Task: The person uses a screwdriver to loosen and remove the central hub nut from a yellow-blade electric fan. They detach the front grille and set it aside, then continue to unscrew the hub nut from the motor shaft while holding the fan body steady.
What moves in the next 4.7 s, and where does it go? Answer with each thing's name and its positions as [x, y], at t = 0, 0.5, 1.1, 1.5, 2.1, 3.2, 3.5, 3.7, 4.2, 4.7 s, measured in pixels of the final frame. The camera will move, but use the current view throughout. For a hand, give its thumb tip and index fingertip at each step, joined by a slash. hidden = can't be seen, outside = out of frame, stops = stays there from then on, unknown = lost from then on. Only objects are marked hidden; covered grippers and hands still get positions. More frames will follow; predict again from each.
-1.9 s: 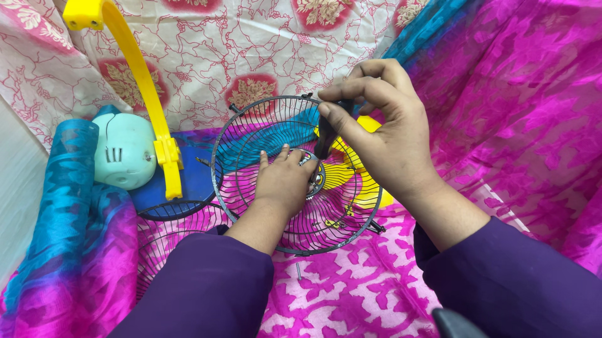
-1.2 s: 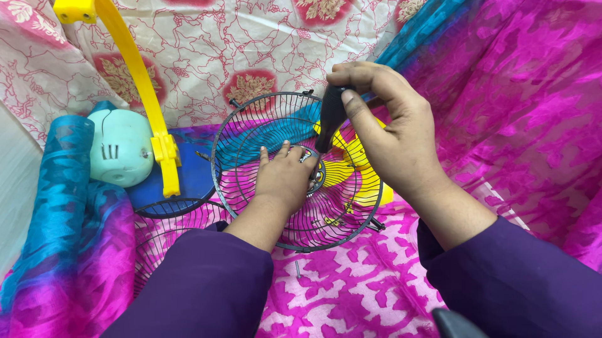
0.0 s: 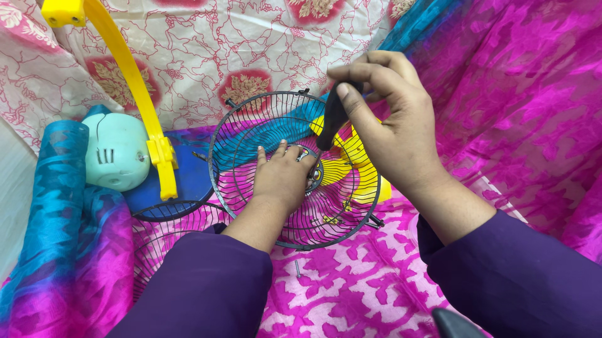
black-handled screwdriver: [330, 128] [326, 126] [331, 128] [334, 126] [334, 130] [423, 166] [407, 182] [390, 202] [393, 196] [393, 196]
left hand: [306, 179]/[311, 158] [304, 177]/[310, 157] [305, 176]/[310, 158] [307, 178]/[311, 159] [307, 179]/[312, 159] [309, 182]/[311, 165] [307, 181]/[312, 167] [297, 178]/[313, 143] [293, 172]/[301, 161] [293, 175]/[299, 160]
right hand: [341, 85]/[333, 66] [344, 94]/[337, 65] [343, 94]/[340, 73] [350, 94]/[345, 72] [340, 90]/[337, 74] [438, 172]/[466, 179] [407, 196]/[423, 205] [385, 228]/[390, 219] [319, 199]/[314, 187] [320, 195]/[317, 188]

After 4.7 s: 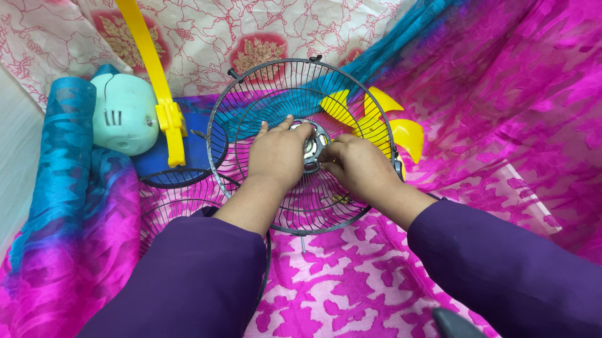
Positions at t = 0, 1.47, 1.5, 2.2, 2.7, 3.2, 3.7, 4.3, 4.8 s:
black wire fan grille with clips: [301, 146] [298, 145] [299, 145] [302, 144] [301, 146] [308, 111] [410, 67] [396, 102] [395, 119]
left hand: [301, 147]/[309, 131] [297, 147]/[306, 135] [298, 147]/[306, 136] [296, 150]/[303, 132] [301, 154]/[307, 125] [323, 127]/[320, 104] [335, 124]/[312, 66] [302, 165]/[301, 134] [302, 167]/[300, 134]
right hand: [327, 170]/[325, 163] [366, 214]/[364, 190] [366, 214]/[365, 191] [389, 192]/[386, 176] [377, 173]/[369, 175] [395, 157]/[385, 147] [436, 140]/[454, 124] [410, 166]/[408, 162] [410, 179]/[417, 177]

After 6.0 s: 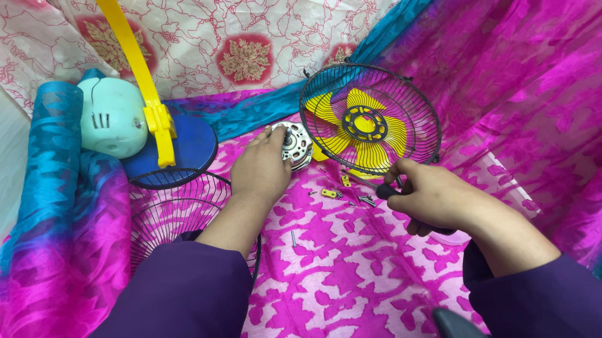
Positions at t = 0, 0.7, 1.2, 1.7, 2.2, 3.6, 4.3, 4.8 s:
black-handled screwdriver: [388, 192] [353, 143] [326, 137] [353, 139] [337, 131] [316, 130] [313, 131] [306, 129]
silver metal fan motor: [291, 146] [278, 149] [263, 158] [271, 159] stops
left hand: [288, 162]/[281, 131] [266, 130]/[261, 127] [265, 146]/[257, 128] [282, 185]/[265, 138] stops
right hand: [388, 200]/[391, 184] [366, 156]/[377, 120] [354, 151]/[373, 116] [386, 120]/[420, 84] [368, 114]/[398, 77] [345, 116]/[372, 81] [343, 118]/[368, 83] [329, 112]/[354, 77]

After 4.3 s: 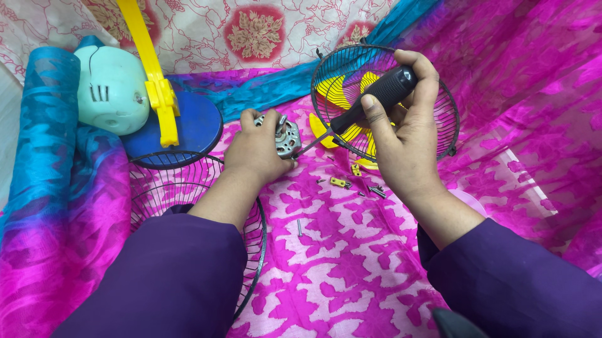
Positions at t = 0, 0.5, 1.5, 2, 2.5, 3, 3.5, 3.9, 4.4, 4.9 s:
black-handled screwdriver: [357, 113] [353, 110] [337, 87] [335, 89] [322, 93] [320, 92] [324, 93] [320, 93] stops
left hand: [294, 169]/[277, 118] [295, 167]/[279, 116] [294, 165]/[278, 113] [294, 165]/[277, 107] [292, 170]/[278, 110] [291, 168]/[276, 106] stops
right hand: [368, 99]/[401, 61] [355, 92]/[388, 52] [362, 54]/[345, 24] [343, 61]/[346, 12] [334, 56]/[328, 33] [332, 51]/[345, 29] [335, 41]/[353, 29] [332, 50]/[341, 28] [325, 43]/[340, 27] [323, 42]/[332, 28]

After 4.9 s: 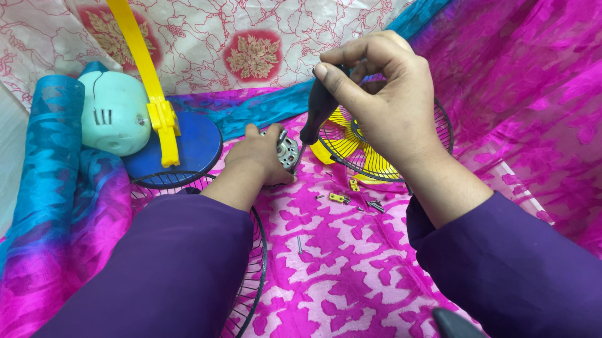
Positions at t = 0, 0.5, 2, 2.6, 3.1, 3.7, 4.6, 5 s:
black-handled screwdriver: [317, 115] [319, 112] [381, 152] stops
silver metal fan motor: [285, 153] [285, 154] [289, 165] [276, 160] [265, 151] stops
left hand: [294, 186]/[278, 127] [295, 186]/[279, 127] [299, 189]/[287, 137] [284, 191]/[268, 120] [277, 158]/[242, 123] [279, 158]/[232, 116] [279, 158]/[230, 127] [279, 157]/[230, 128]
right hand: [322, 69]/[329, 56] [346, 72]/[335, 51] [304, 213]/[302, 183] [295, 196]/[273, 159] [296, 178]/[272, 146] [296, 174]/[284, 150] [287, 217]/[288, 169] [291, 214]/[290, 168]

